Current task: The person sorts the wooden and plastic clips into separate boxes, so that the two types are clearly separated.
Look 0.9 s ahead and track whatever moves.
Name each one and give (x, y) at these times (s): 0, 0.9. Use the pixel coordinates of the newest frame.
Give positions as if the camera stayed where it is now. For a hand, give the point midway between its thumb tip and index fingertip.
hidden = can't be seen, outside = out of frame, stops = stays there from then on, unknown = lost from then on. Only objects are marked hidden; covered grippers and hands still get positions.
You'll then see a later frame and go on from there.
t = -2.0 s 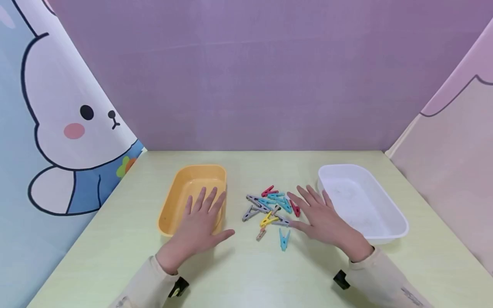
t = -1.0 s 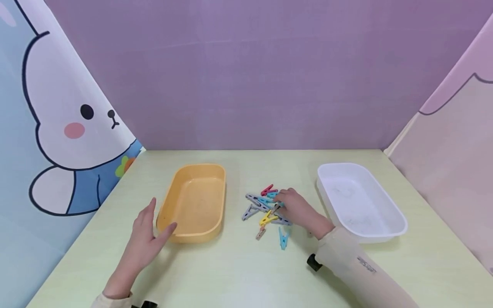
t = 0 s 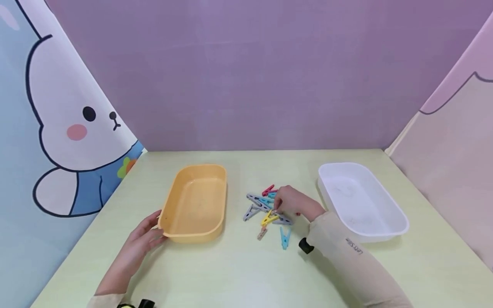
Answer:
right hand: (274, 213) (277, 202)

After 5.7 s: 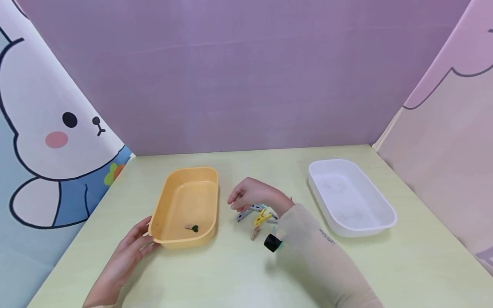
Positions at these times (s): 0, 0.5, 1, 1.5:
right hand: (229, 207) (245, 219) (253, 233) (257, 236)

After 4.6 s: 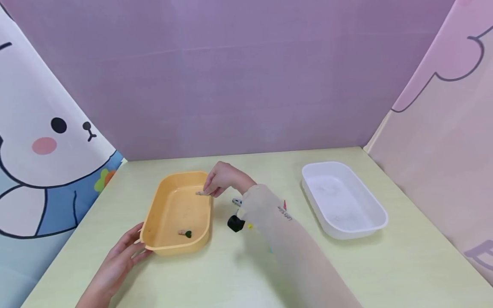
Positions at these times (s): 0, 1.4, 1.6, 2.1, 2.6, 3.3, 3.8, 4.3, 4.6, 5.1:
pinkish wooden clip: (203, 193) (182, 228) stops
right hand: (203, 193) (183, 220) (182, 221) (180, 210) (210, 199) (255, 204) (281, 214) (287, 223) stops

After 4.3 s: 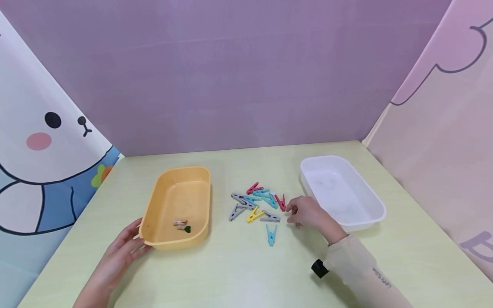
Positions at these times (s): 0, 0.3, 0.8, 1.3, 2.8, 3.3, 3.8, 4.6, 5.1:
wooden clip with purple decoration: (297, 225) (292, 219) (291, 218) (290, 217) (242, 184) (226, 182) (204, 190) (186, 217) (191, 223)
right hand: (285, 218) (282, 221) (284, 221) (283, 223) (233, 193) (217, 189) (197, 191) (177, 210) (178, 213)

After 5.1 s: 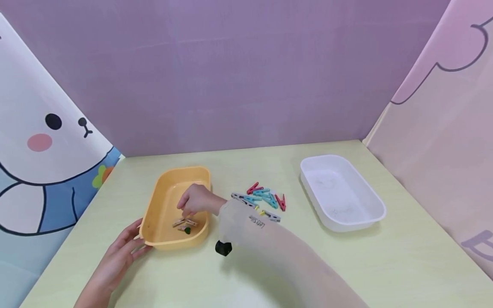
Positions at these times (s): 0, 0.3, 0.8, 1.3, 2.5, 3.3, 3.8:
right hand: (179, 213) (177, 211) (184, 201) (209, 192) (270, 185) (269, 192) (269, 185)

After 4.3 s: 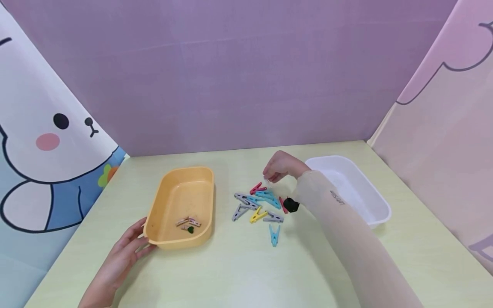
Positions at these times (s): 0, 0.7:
wooden clip with white decoration: (267, 181) (243, 180)
right hand: (262, 177) (236, 175)

